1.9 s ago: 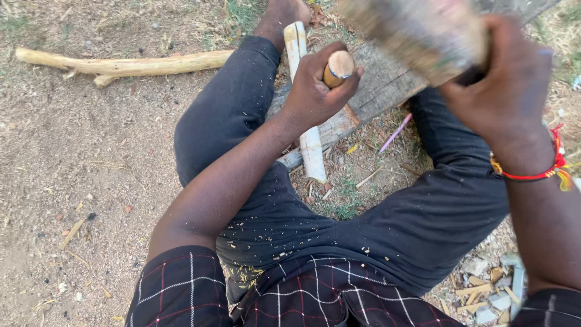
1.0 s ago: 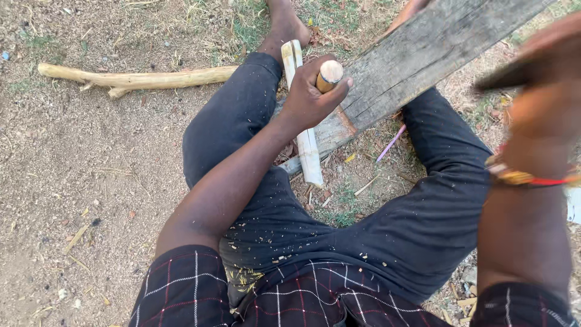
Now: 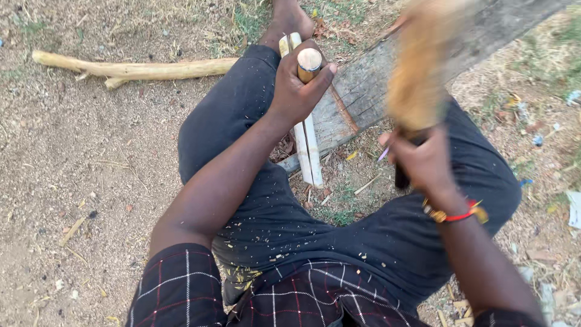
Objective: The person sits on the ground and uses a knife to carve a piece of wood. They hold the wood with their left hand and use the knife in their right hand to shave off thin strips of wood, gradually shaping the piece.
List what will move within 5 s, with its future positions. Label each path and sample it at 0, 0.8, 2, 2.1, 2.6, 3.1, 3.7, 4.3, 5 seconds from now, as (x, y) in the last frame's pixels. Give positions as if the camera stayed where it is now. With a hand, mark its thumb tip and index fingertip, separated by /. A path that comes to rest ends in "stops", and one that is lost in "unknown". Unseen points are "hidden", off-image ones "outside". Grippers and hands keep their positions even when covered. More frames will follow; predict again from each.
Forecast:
wooden mallet with dark handle: (418, 91) (328, 106) (346, 117) stops
chisel with blue band: (308, 67) (352, 161) (367, 218) (366, 230) (365, 198) (380, 187) (345, 215) (338, 210) (348, 191)
pale split wood piece: (301, 134) (301, 134) (381, 134) (368, 160) (324, 163) (309, 156) (274, 158) (270, 151) (261, 156)
left hand: (334, 68)/(319, 74) (361, 165)/(372, 141) (375, 185)/(350, 137) (363, 200)/(352, 116) (338, 200)/(349, 157) (338, 185)/(344, 145) (294, 186)/(288, 132) (269, 161)/(265, 121) (262, 190)/(269, 135)
right hand: (388, 135)/(396, 126) (349, 170)/(359, 145) (362, 198)/(349, 194) (354, 207)/(343, 203) (380, 219)/(355, 196) (395, 202)/(367, 178) (347, 238)/(340, 200) (335, 230)/(331, 196) (358, 206)/(336, 180)

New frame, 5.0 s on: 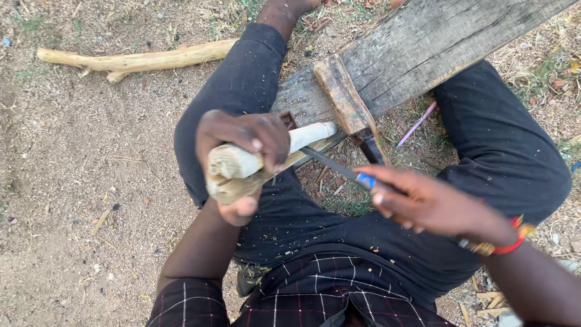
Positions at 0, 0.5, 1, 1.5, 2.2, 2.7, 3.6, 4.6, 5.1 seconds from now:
chisel with blue band: (366, 181) (346, 199) (358, 190) (379, 163) (381, 163) (365, 189) (464, 106) (377, 101) (377, 101)
pale split wood piece: (259, 163) (271, 157) (275, 163) (264, 173) (271, 183) (264, 175) (272, 115) (334, 72) (354, 105)
left hand: (257, 208)/(260, 146) (252, 190)/(226, 126) (276, 204)/(246, 131) (172, 165)/(277, 182) (230, 189)/(268, 211) (176, 185)/(247, 189) (177, 104)/(264, 106) (358, 60)/(350, 48) (362, 97)/(367, 72)
right hand: (376, 198)/(352, 168) (345, 219)/(339, 185) (360, 209)/(350, 179) (391, 173)/(367, 157) (392, 176)/(370, 162) (372, 208)/(355, 178) (441, 121)/(458, 102) (362, 138)/(366, 112) (380, 134)/(358, 119)

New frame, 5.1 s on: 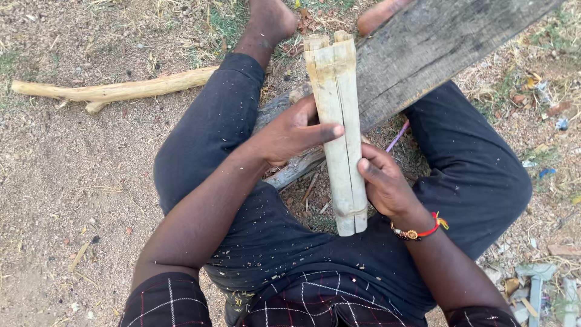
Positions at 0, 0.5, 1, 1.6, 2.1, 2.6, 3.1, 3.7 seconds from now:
pale split wood piece: (334, 136) (338, 133) (340, 131) (303, 114) (261, 99) (285, 115) (297, 123) (287, 109)
pale split wood piece: hidden (370, 129) (377, 129) (358, 147) (473, 117) (559, 95) (480, 78) (480, 78)
left hand: (341, 130)/(345, 105) (359, 154)/(355, 113) (371, 159)/(354, 113) (305, 77)/(312, 76) (206, 41)/(243, 48) (241, 50)/(277, 53) (262, 54)/(294, 63) (260, 52)/(286, 60)
right hand: (359, 163)/(339, 148) (346, 175)/(348, 147) (340, 171)/(364, 160) (366, 162)/(353, 159) (494, 133)/(455, 125) (557, 60)/(564, 64) (505, 76)/(537, 50) (369, 144)/(384, 127)

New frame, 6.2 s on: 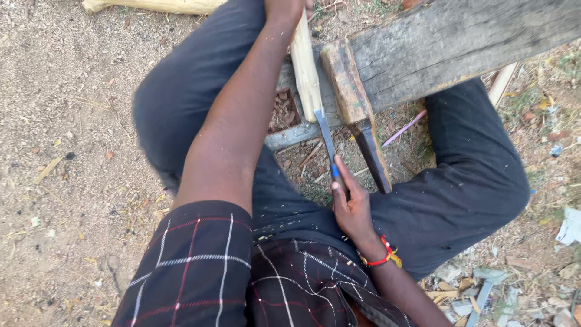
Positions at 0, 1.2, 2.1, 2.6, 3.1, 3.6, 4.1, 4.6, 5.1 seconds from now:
chisel with blue band: (334, 168) (329, 170) (333, 173) (331, 169) (321, 161) (321, 155) (323, 154) (327, 166) (333, 176)
pale split wood piece: (303, 55) (308, 67) hidden hidden (307, 71) stops
left hand: outside outside/(305, 10) unknown
right hand: (335, 184)/(340, 157) (333, 190)/(335, 162) (337, 190)/(337, 164) (335, 185)/(335, 157) (325, 177)/(326, 149) (324, 173)/(325, 146) (327, 169)/(329, 142) (331, 181)/(332, 152) (334, 186)/(337, 158)

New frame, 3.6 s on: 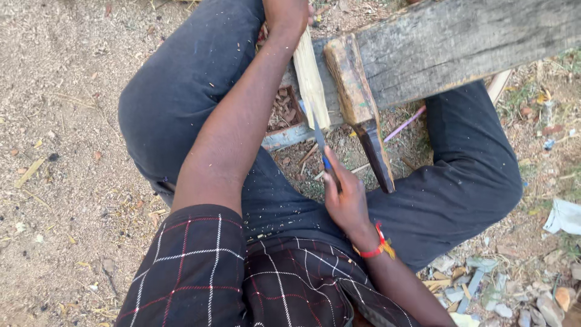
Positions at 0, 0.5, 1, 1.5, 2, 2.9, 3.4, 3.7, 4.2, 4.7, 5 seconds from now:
chisel with blue band: (326, 161) (327, 159) (332, 172) (338, 182) (326, 176) (322, 155) (326, 152) (319, 119) (323, 152) (327, 141) (334, 174)
left hand: outside/(301, 0) outside outside outside outside outside outside outside outside outside outside
right hand: (326, 177)/(328, 150) (329, 173)/(333, 146) (334, 186)/(337, 157) (337, 191)/(341, 163) (327, 186)/(329, 158) (322, 168)/(324, 140) (327, 164)/(330, 136) (329, 161)/(330, 134) (323, 165)/(326, 136) (326, 157)/(332, 128) (333, 180)/(338, 155)

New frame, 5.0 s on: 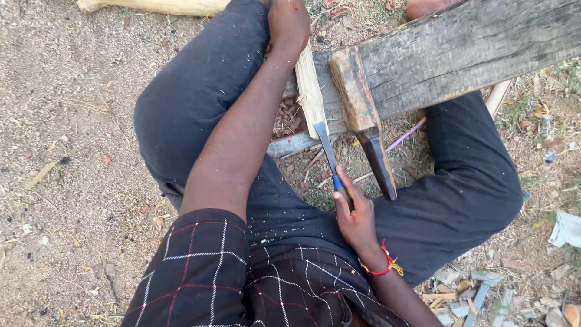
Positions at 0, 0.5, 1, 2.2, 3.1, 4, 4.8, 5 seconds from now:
chisel with blue band: (337, 181) (337, 175) (337, 176) (335, 151) (348, 169) (343, 166) (393, 140) (410, 140)
pale split wood piece: (307, 73) (305, 76) (310, 81) (312, 73) (294, 65) (295, 63) (356, 80) (373, 44)
left hand: outside outside/(300, 8) outside/(305, 8) outside outside (277, 122)/(287, 85) outside (445, 25)/(428, 2)
right hand: (336, 187)/(340, 163) (336, 184)/(341, 157) (336, 184)/(340, 159) (334, 163)/(338, 133) (344, 193)/(349, 162) (336, 193)/(328, 182) (380, 155)/(382, 122) (391, 138)/(419, 123)

